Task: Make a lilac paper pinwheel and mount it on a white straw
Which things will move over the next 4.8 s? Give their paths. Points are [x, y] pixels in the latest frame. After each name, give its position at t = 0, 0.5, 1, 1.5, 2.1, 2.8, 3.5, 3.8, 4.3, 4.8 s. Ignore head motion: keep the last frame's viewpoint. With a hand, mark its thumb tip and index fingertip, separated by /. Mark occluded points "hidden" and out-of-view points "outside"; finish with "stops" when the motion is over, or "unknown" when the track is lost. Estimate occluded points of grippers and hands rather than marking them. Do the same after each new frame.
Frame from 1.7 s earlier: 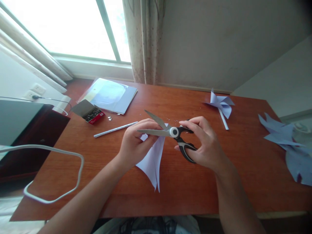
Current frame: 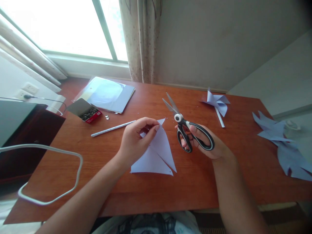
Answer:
lilac paper square with diagonal slits: [154, 151] [154, 152] [154, 153] [155, 155] [155, 158] [167, 142] [161, 140] [157, 160] [158, 159] [160, 154]
left hand: [160, 128]/[159, 128] [159, 128]/[158, 128] [160, 129]/[160, 131] [164, 134]/[164, 135] [167, 135]/[166, 139] [150, 114]/[153, 116] [156, 123]/[154, 124] [164, 140]/[159, 143] [164, 139]/[163, 139] [164, 134]/[165, 129]
right hand: [189, 127]/[179, 132] [190, 128]/[191, 120] [191, 128]/[191, 119] [169, 137]/[168, 138] [169, 136]/[168, 138] [190, 126]/[190, 127] [194, 118]/[193, 119] [172, 132]/[172, 131] [167, 134]/[168, 133] [169, 133]/[170, 133]

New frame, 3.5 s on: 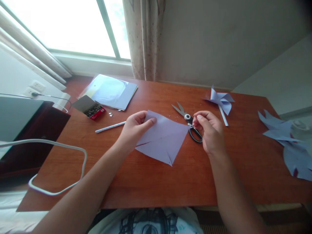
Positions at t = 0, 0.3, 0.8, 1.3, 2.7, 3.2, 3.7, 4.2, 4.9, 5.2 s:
lilac paper square with diagonal slits: [163, 137] [158, 156] [160, 155] [162, 151] [159, 153] [160, 151] [160, 151] [161, 151] [159, 153] [160, 154]
left hand: [159, 120]/[156, 121] [166, 137]/[161, 140] [166, 137]/[165, 137] [166, 131]/[167, 127] [171, 132]/[170, 133] [171, 132]/[170, 133] [171, 134]/[171, 137] [169, 134]/[170, 137] stops
right hand: [197, 116]/[195, 116] [174, 130]/[174, 129] [169, 132]/[170, 131] [171, 130]/[172, 131] [173, 135]/[168, 133] [178, 131]/[172, 130] [172, 133]/[172, 134] [173, 133]/[172, 135] stops

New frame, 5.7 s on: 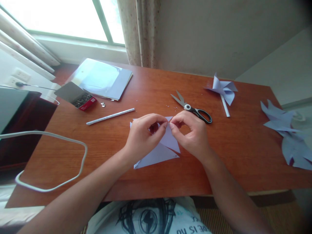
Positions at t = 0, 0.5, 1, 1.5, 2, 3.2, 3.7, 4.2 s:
lilac paper square with diagonal slits: [157, 146] [160, 147] [161, 144] [160, 144] [163, 145] [164, 142] [162, 142] [161, 142]

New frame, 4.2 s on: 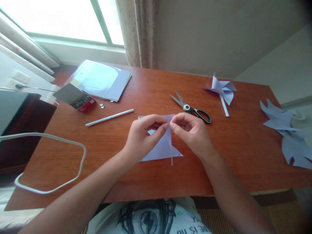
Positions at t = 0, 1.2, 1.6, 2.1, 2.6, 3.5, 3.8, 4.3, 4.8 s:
black-handled scissors: [189, 109] [188, 111] [200, 100] [187, 101] [177, 112] stops
lilac paper square with diagonal slits: [160, 142] [157, 142] [157, 140] [162, 132] [155, 127] [159, 123] stops
left hand: [170, 128]/[169, 127] [164, 122]/[163, 125] [164, 119]/[163, 121] [171, 112]/[169, 114] [163, 112]/[165, 110] [163, 113]/[166, 112] stops
right hand: [169, 125]/[172, 126] [194, 122]/[193, 110] [198, 115]/[199, 100] [182, 116]/[182, 100] [178, 127]/[178, 108] [180, 125]/[178, 106] stops

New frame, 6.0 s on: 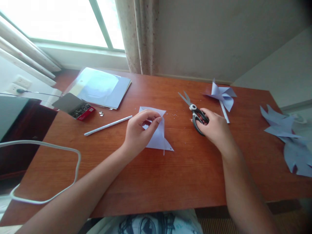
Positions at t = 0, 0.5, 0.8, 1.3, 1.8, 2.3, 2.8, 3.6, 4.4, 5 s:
lilac paper square with diagonal slits: [156, 133] [155, 133] [155, 134] [157, 140] [160, 150] [160, 151] [159, 151] [169, 135] [167, 130] [162, 153]
left hand: [162, 119]/[161, 121] [162, 119]/[160, 121] [162, 119]/[160, 121] [166, 125]/[166, 127] [170, 131]/[171, 131] [170, 133]/[170, 135] [170, 135]/[171, 137] [153, 111]/[148, 103] [157, 113]/[150, 119] [165, 130]/[158, 135]
right hand: [194, 120]/[196, 115] [199, 120]/[202, 110] [200, 122]/[201, 111] [170, 134]/[171, 130] [173, 130]/[173, 130] [174, 130]/[173, 132] [176, 132]/[178, 134] [195, 121]/[194, 122] [194, 119]/[194, 121] [179, 126]/[176, 130]

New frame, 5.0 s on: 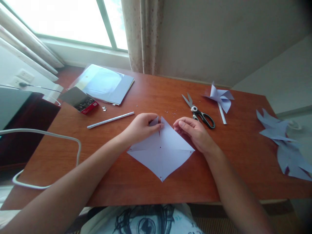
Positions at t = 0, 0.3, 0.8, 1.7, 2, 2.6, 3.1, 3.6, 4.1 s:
left hand: [165, 126]/[157, 131] [164, 130]/[164, 131] [160, 121]/[164, 115] [170, 131]/[171, 133] [170, 131]/[172, 133] [173, 128]/[173, 132] [172, 131]/[172, 136] [172, 133]/[173, 137] [171, 135]/[174, 137]
right hand: [178, 122]/[175, 127] [170, 131]/[170, 129] [173, 126]/[174, 125] [175, 127]/[174, 127] [175, 129]/[172, 130] [176, 130]/[170, 130] [175, 126]/[173, 126] [172, 129]/[175, 131] [172, 130]/[174, 132]

